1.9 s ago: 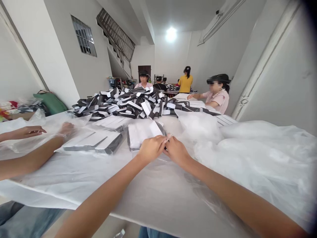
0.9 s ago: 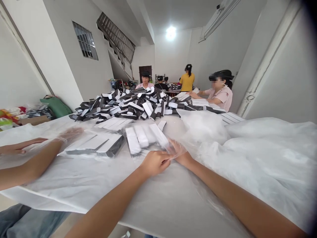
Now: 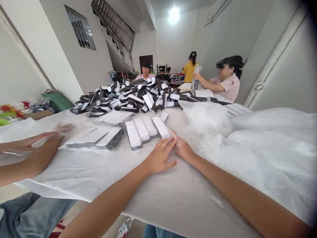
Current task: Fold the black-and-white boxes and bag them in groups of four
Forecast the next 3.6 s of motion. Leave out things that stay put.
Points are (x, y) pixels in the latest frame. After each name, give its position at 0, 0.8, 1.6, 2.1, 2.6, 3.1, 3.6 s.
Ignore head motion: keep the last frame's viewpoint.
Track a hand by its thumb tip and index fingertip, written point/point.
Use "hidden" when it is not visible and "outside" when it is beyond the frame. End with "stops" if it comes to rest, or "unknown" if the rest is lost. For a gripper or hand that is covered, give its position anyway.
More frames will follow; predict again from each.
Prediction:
left hand: (177, 160)/(177, 141) (152, 163)/(171, 162) (163, 139)/(166, 131) (160, 137)/(163, 131) (157, 158)/(166, 154) (161, 155)/(163, 150) (146, 147)/(150, 148)
right hand: (169, 141)/(168, 130) (169, 162)/(166, 158) (175, 135)/(169, 131) (166, 148)/(162, 135) (172, 142)/(170, 140) (176, 142)/(168, 139) (170, 144)/(164, 143)

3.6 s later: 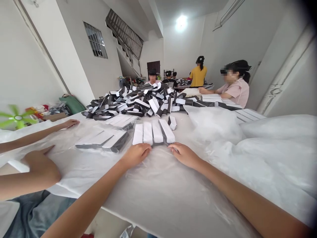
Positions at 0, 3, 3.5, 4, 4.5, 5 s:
left hand: (149, 151)/(153, 153) (174, 153)/(176, 154) (175, 155)/(177, 156) (179, 160)/(178, 162) (178, 161)/(177, 163) (157, 158)/(155, 146)

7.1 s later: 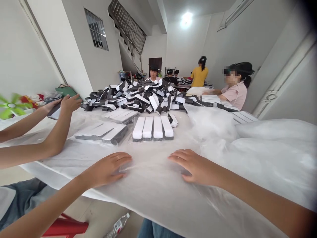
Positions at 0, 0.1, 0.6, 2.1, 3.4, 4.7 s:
left hand: (125, 171)/(133, 159) (124, 170)/(134, 162) (124, 165)/(131, 165) (126, 156)/(129, 157) (126, 153)/(127, 154) (126, 151)/(128, 155)
right hand: (182, 174)/(168, 160) (185, 172)/(168, 163) (188, 165)/(184, 169) (181, 153)/(182, 158) (181, 150)/(179, 149) (187, 147)/(182, 142)

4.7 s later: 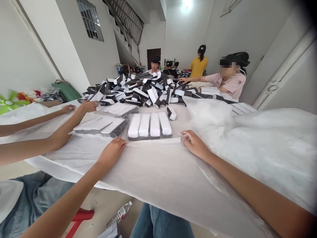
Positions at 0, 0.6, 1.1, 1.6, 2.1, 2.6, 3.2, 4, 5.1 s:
crumpled clear plastic bag: hidden (210, 161) (211, 158) (189, 148) (184, 136) (261, 102) (240, 103) stops
right hand: (185, 139)/(179, 134) (192, 135)/(188, 133) (193, 122)/(186, 129) (191, 146)/(187, 129) (197, 132)/(186, 132) (242, 117)/(241, 116) (190, 136)/(190, 130) (193, 131)/(202, 122) (195, 134)/(193, 128)

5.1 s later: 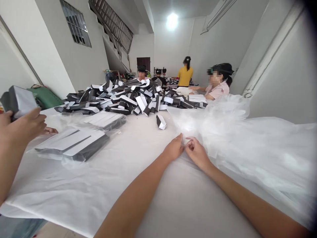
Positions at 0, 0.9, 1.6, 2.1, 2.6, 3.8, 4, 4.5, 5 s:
clear plastic bag: (193, 126) (190, 144) (169, 146) (131, 158) (110, 176) (145, 170) (147, 191) (139, 162) (142, 166)
right hand: (186, 146)/(184, 139) (244, 127)/(218, 121) (191, 144)/(185, 136) (184, 142)/(180, 132) (148, 161)/(139, 161) unknown

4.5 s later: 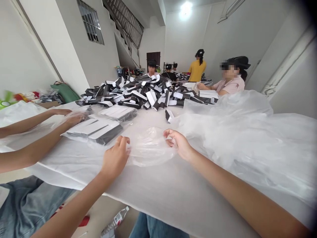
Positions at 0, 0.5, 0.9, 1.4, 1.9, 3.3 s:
clear plastic bag: (150, 147) (153, 150) (152, 143) (152, 143) (144, 137) (142, 145)
black-and-white folded box: (152, 97) (152, 97) (152, 97) (152, 97) (150, 98) (134, 124)
left hand: (127, 147)/(129, 142) (141, 146)/(137, 142) (137, 131)/(137, 134) (136, 126)/(138, 123) (136, 129)/(139, 128) (134, 123)/(136, 123)
right hand: (168, 138)/(164, 136) (171, 131)/(172, 132) (169, 128)/(166, 131) (151, 109)/(152, 104) (149, 106)/(154, 102) (153, 110)/(157, 108)

